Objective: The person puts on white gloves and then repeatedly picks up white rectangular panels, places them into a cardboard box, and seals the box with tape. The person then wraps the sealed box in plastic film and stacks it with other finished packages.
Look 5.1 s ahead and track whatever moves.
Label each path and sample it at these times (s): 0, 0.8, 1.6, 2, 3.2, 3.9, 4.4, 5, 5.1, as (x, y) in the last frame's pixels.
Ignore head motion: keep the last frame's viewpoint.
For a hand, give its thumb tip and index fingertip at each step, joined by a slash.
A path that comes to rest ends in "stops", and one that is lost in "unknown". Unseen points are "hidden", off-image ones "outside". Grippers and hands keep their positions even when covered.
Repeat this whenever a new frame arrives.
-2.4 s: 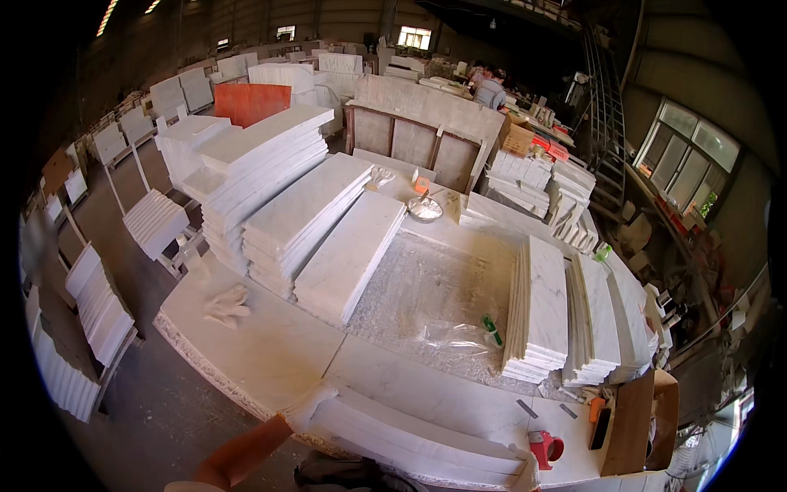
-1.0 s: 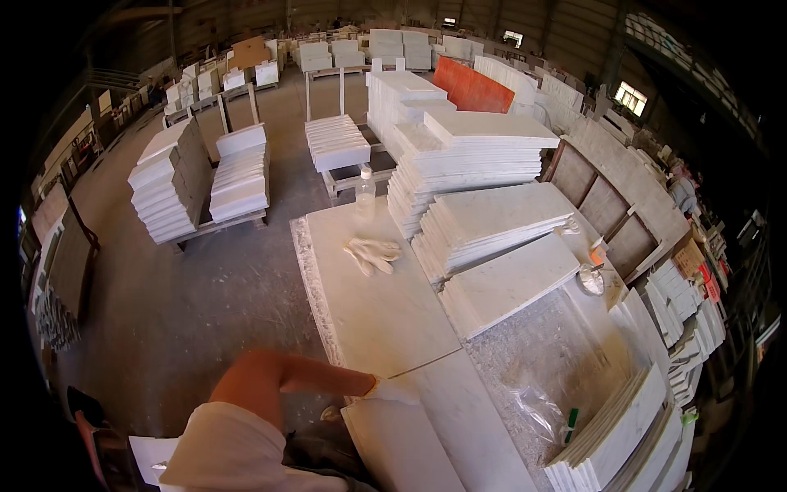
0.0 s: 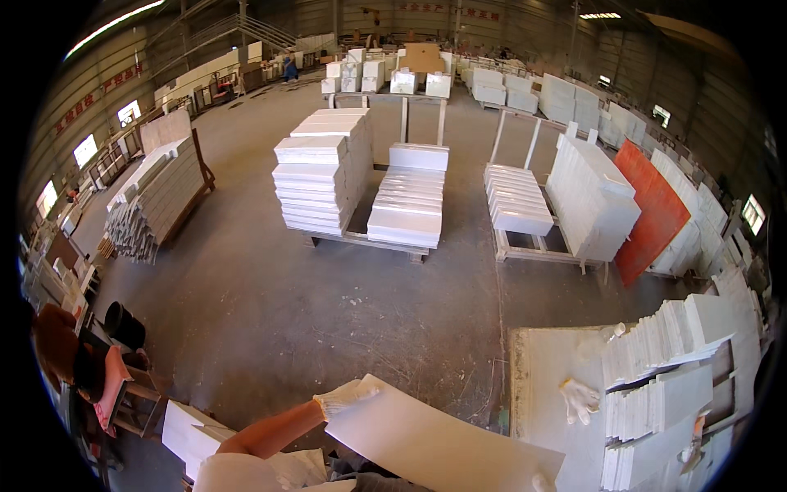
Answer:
long white cardboard box: (443, 445) (469, 273) (512, 205) (542, 200) (523, 240) (520, 249) (521, 243) stops
left hand: (371, 394)/(377, 399) (399, 236)/(402, 250) (475, 174)/(477, 180) (508, 176)/(508, 185) (484, 231)/(486, 239) (494, 246)/(486, 247) (499, 244)/(493, 247) (489, 228)/(483, 238) (490, 222)/(483, 229)
right hand: (535, 456)/(532, 447) (534, 275)/(531, 279) (561, 217)/(558, 224) (581, 210)/(578, 217) (547, 238)/(546, 243) (537, 251)/(533, 262) (536, 240)/(534, 250) (534, 245)/(532, 249) (534, 242)/(535, 244)

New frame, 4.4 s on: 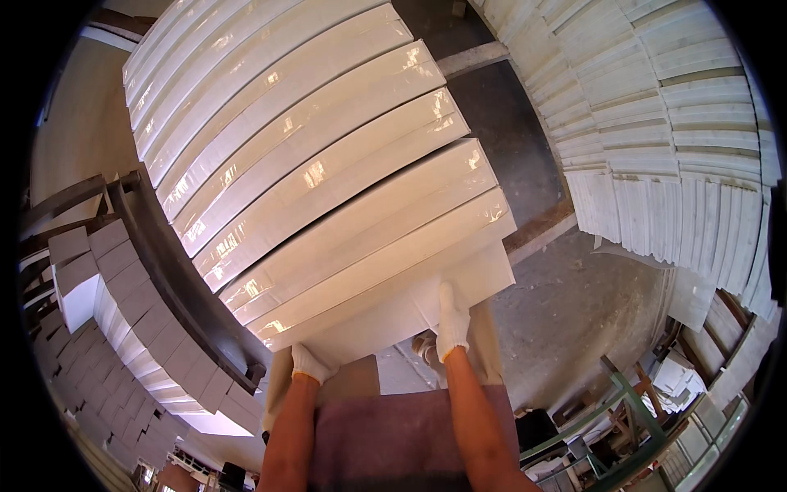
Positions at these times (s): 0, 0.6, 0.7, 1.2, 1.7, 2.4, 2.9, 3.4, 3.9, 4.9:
long white cardboard box: (400, 307) (404, 301) (405, 292) stops
left hand: (342, 343)/(332, 326) (285, 331)/(294, 331) (274, 344)/(277, 338) (289, 491)/(289, 483) outside/(311, 470) outside outside outside outside outside
right hand: (448, 283)/(450, 285) (445, 306)/(444, 307) (445, 332)/(448, 340) (547, 446)/(543, 453) outside outside outside outside outside outside

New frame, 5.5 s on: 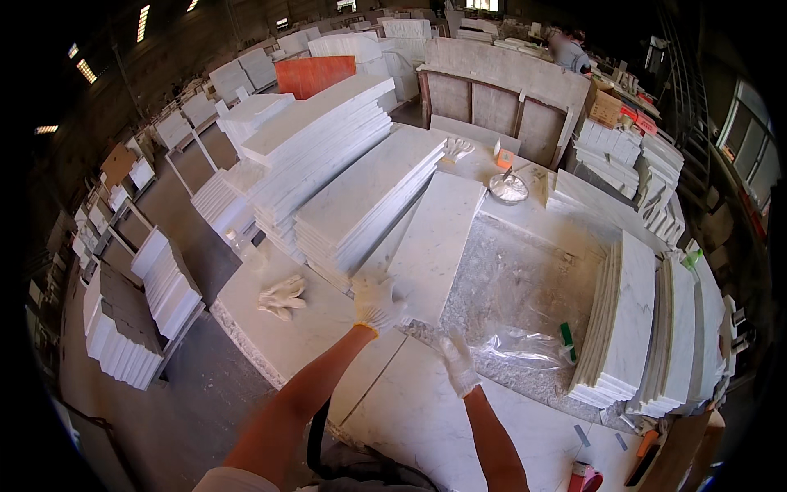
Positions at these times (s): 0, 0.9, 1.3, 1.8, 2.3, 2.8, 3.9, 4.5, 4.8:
white marble tile: (435, 244) (490, 322) (456, 418) (441, 415) (451, 413) stops
clear plastic film sheet: (519, 346) (519, 346) (519, 346) (519, 346) (519, 346) (508, 339) (480, 364) (466, 381) (440, 403)
left hand: (403, 301)/(392, 280) (412, 299)/(425, 299) (384, 375)/(399, 370) (373, 407)/(380, 413) (487, 360)/(465, 344) (471, 325)/(472, 324) (410, 385)/(419, 383) (377, 410)/(381, 407) (360, 429)/(360, 425)
right hand: (444, 342)/(445, 331) (511, 413)/(523, 390) (518, 477)/(519, 467) (509, 444)/(511, 455) (540, 433)/(542, 440) (558, 339)/(572, 330) (521, 369)/(522, 361) (520, 441)/(523, 438) (482, 476)/(488, 475)

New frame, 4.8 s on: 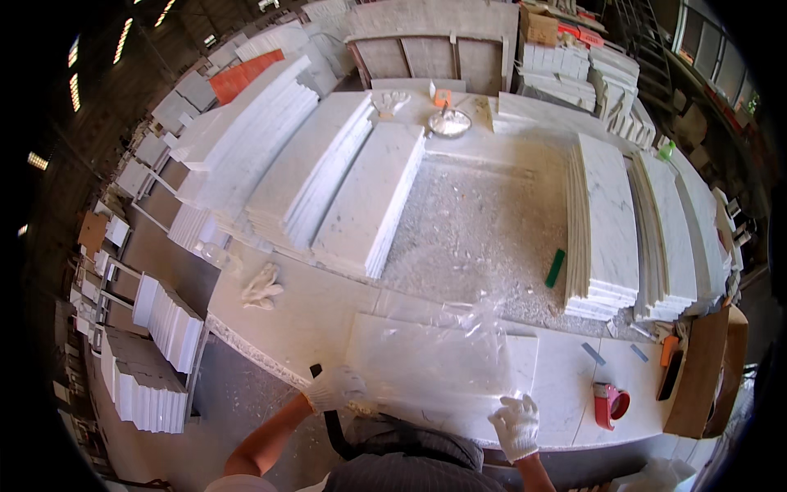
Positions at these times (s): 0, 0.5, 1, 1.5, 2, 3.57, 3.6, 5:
clear plastic film sheet: (433, 351) (414, 372) (397, 399) (429, 397) (425, 388) (462, 390) (461, 390) (428, 394)
left hand: (360, 395)/(360, 391) (338, 405)/(341, 399) (407, 400)/(414, 386) (463, 381)/(471, 369) (466, 384)/(475, 369) (503, 387)/(514, 368) (505, 388)/(517, 368) (348, 390)/(340, 390)
right hand: (493, 418)/(499, 416) (468, 427)/(468, 421) (448, 455)/(448, 453) (464, 478)/(463, 475) (462, 422)/(480, 413) (589, 405)/(589, 401) (573, 407)/(577, 401) (501, 374)/(510, 356)

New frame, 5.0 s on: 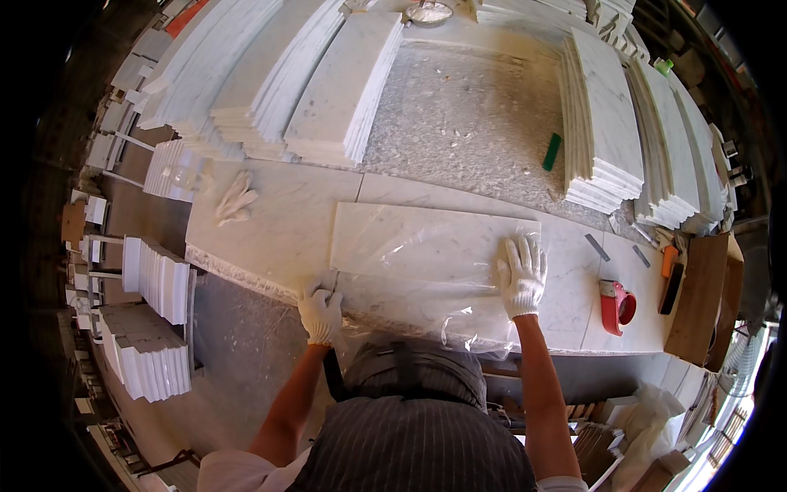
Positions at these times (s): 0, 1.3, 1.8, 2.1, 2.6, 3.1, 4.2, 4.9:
clear plastic film sheet: (425, 289) (434, 279) (433, 278) (435, 277) (439, 276) (442, 274) (444, 278) (440, 281)
left hand: (337, 294)/(329, 296) (472, 278)/(480, 254) (471, 277)/(480, 253) (471, 276)/(480, 252) (472, 275)/(481, 251) (471, 275)/(481, 251) (472, 274)/(479, 252) (472, 282)/(475, 260)
right hand: (504, 263)/(512, 242) (501, 263)/(510, 243) (490, 368)/(510, 364) (497, 354)/(494, 362) (537, 373)/(542, 379) (515, 316)/(523, 318) (531, 271)/(533, 276) (536, 266)/(536, 274)

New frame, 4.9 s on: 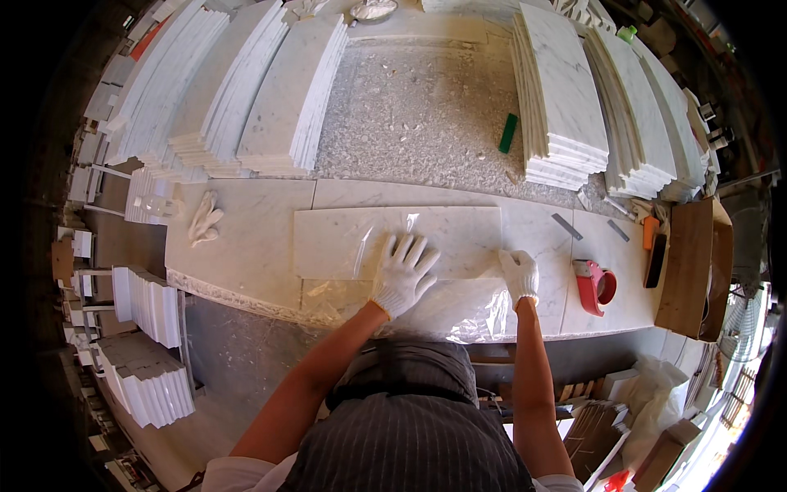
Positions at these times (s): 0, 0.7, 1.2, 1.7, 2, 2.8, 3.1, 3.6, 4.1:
left hand: (435, 277)/(435, 253) (474, 276)/(485, 259) (466, 273)/(468, 254) (315, 299)/(296, 293) (304, 291)/(297, 293) (366, 301)/(361, 276) (370, 336)/(375, 313) (347, 286)/(347, 261) (278, 115)/(264, 104)
right hand: (502, 252)/(504, 260) (509, 252)/(520, 248) (474, 255)/(482, 233) (481, 255)/(489, 233) (481, 256)/(488, 233) (478, 256)/(488, 234) (479, 257)/(491, 236) (483, 259)/(495, 238) (482, 263)/(494, 241)

